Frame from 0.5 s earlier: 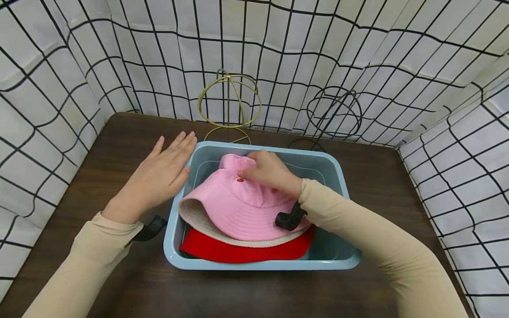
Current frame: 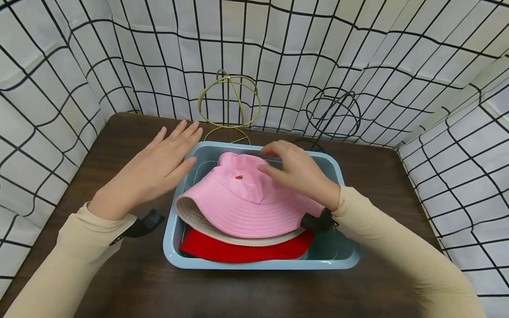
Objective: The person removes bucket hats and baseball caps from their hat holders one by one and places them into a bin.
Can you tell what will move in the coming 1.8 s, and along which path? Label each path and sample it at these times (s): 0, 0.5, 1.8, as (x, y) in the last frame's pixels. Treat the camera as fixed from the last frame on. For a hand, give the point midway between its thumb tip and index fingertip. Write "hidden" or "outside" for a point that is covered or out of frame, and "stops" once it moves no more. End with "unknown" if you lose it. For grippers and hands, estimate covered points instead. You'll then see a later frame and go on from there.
left hand: (193, 149) (240, 189) unknown
right hand: (250, 162) (258, 192) unknown

